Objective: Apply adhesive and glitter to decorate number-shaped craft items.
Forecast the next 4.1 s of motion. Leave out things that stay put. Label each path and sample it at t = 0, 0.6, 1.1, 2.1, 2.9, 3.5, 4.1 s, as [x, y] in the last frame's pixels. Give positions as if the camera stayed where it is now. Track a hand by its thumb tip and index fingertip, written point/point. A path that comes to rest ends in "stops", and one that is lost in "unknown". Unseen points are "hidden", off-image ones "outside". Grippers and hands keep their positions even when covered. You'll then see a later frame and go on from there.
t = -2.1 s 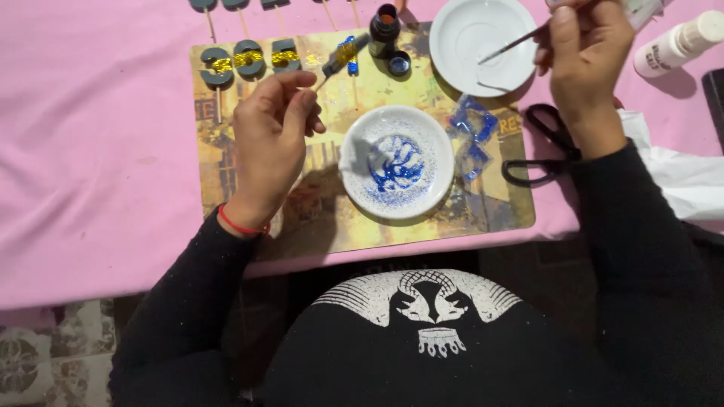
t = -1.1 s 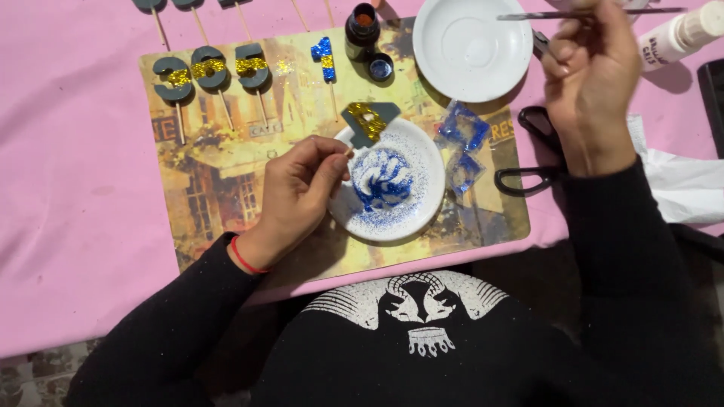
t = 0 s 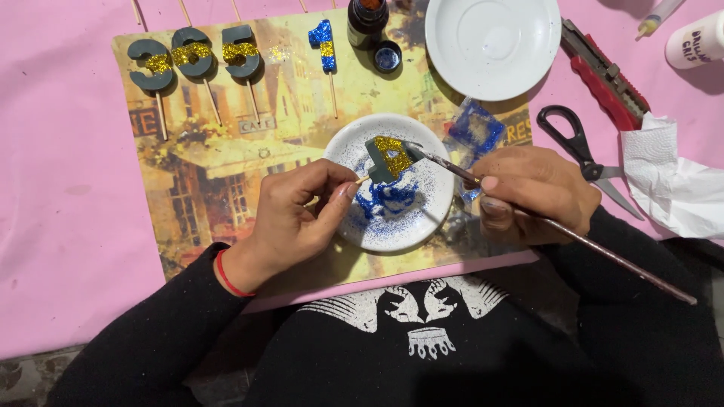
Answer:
grey number 4 candle with gold glitter: [390, 157] [388, 155] [387, 154] [380, 147] stops
thin brown paintbrush: [539, 216] [533, 214] [539, 216] [532, 205] [501, 195] [494, 197] [496, 208]
right hand: [487, 202]/[490, 184] [489, 190]/[482, 179] [489, 193]/[481, 184] [494, 189]/[493, 174] [472, 192]/[477, 177] [464, 203]/[465, 179] [464, 205]/[464, 192]

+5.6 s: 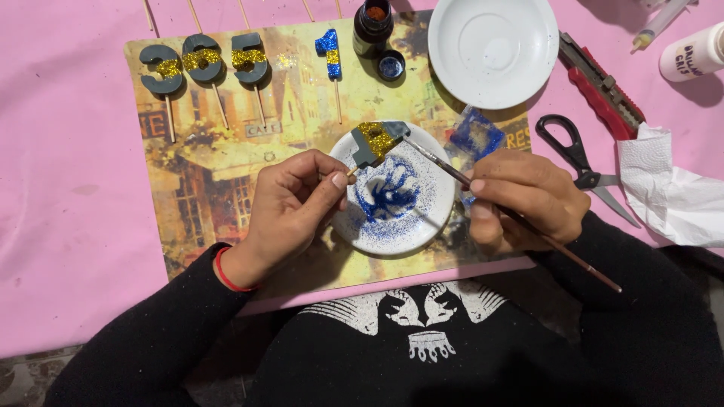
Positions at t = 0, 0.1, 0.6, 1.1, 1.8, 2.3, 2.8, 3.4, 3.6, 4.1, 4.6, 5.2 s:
thin brown paintbrush: [505, 209] [505, 211] [484, 207] [475, 197] [457, 188] [481, 196] [488, 205] [484, 204] [485, 206] [481, 205] [483, 204] [502, 196]
right hand: [473, 205]/[473, 191] [476, 202]/[476, 191] [455, 205]/[459, 197] [455, 195]/[449, 186] [438, 184]/[438, 175] [453, 197]/[466, 182] [456, 196]/[463, 188] [455, 197]/[459, 189] [455, 200]/[459, 189] [450, 200]/[455, 192] [452, 201]/[459, 191] [474, 185]/[476, 175]

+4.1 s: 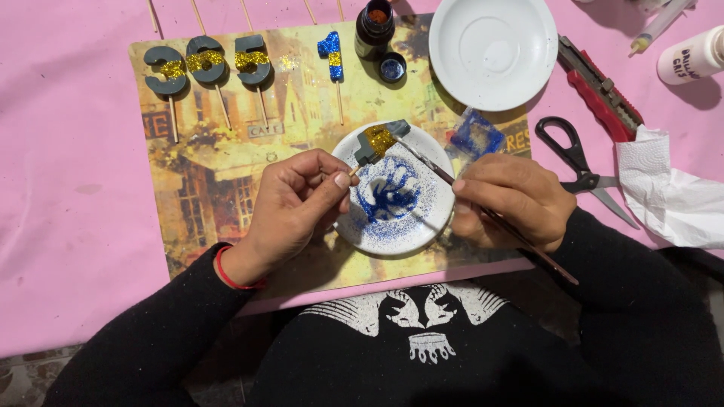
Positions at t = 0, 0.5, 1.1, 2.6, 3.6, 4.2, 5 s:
grey number 4 candle with gold glitter: [380, 140] [379, 138] [382, 140] [383, 169] [381, 166] [381, 166] [390, 160]
thin brown paintbrush: [482, 206] [483, 204] [503, 197] [473, 183] [524, 185] [535, 171] [576, 193]
left hand: [348, 177]/[354, 180] [345, 174]/[353, 178] [343, 175]/[351, 177] [359, 188]/[369, 191] [358, 183]/[366, 186] [357, 183]/[365, 186] [349, 183]/[354, 181]
right hand: [451, 200]/[456, 193] [453, 202]/[460, 192] [474, 186]/[476, 176] [471, 187]/[450, 168] [514, 188]/[503, 175] [523, 160]/[502, 165] [529, 178]/[498, 175]

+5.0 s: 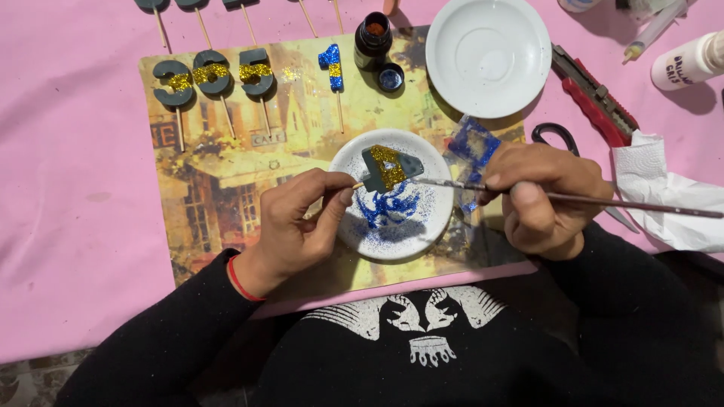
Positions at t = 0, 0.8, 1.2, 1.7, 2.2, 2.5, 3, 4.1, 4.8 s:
grey number 4 candle with gold glitter: [388, 167] [395, 174] [390, 179] [368, 153] [366, 156] [371, 160] [389, 187] stops
thin brown paintbrush: [566, 197] [558, 171] [588, 146] [572, 38] [583, 31] [615, 36] [567, 222] [553, 209] [557, 206]
right hand: [520, 183]/[492, 180] [516, 158]/[492, 160] [570, 125]/[539, 134] [557, 37]/[554, 33] [585, 8]/[588, 38] [605, 24]/[597, 37] [501, 208]/[502, 194] [479, 203]/[480, 192] [486, 196]/[490, 187]

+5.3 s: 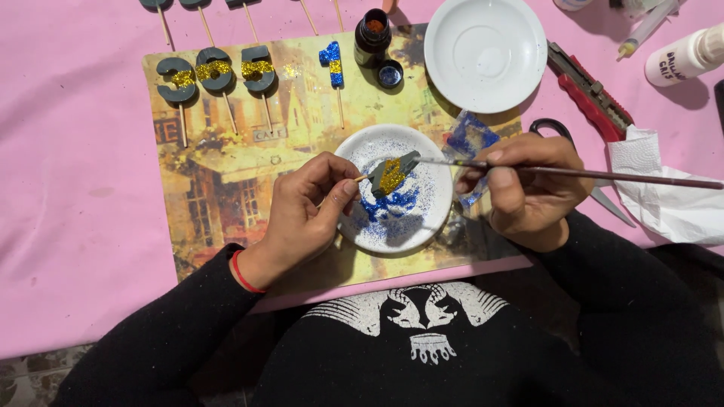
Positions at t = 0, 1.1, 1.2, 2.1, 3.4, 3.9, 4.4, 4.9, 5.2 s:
grey number 4 candle with gold glitter: [391, 174] [386, 185] [386, 184] [387, 162] [382, 146] [391, 170] stops
thin brown paintbrush: [569, 172] [553, 151] [553, 141] [602, 102] [586, 33] [533, 204] [507, 203] [507, 203] [500, 204]
left hand: [352, 180]/[358, 183] [358, 183]/[360, 185] [357, 184]/[361, 185] [348, 180]/[346, 180] [358, 185]/[362, 183] [363, 200]/[365, 204] stops
right hand: [492, 166]/[493, 162] [499, 158]/[498, 151] [501, 150]/[501, 144] [565, 85]/[546, 95] [602, 17]/[586, 52] [468, 195]/[468, 180] [442, 181]/[450, 179] [443, 182]/[450, 178] [437, 179]/[445, 180]

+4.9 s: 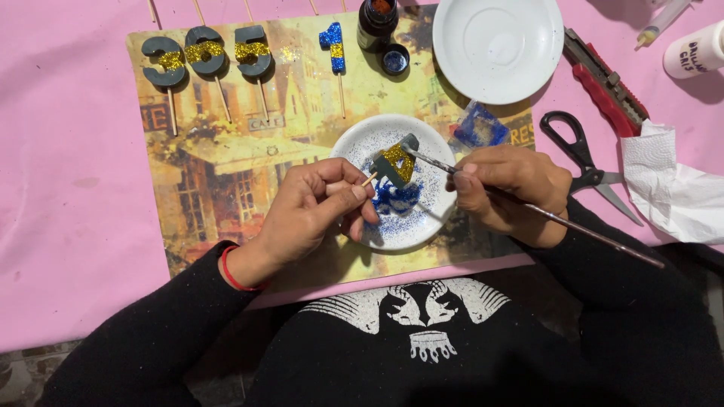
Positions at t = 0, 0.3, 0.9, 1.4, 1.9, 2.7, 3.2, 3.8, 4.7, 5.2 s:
thin brown paintbrush: [526, 203] [518, 203] [519, 203] [519, 203] [530, 206] [519, 198] [522, 195] [525, 197] [514, 201] [499, 200]
right hand: [457, 178]/[465, 173] [451, 174]/[459, 175] [455, 175]/[464, 173] [450, 175]/[459, 176] [455, 173]/[465, 178] [457, 169]/[466, 165] [456, 166]/[463, 162] [462, 165]/[471, 166] [450, 173]/[460, 167] [443, 172]/[456, 170]

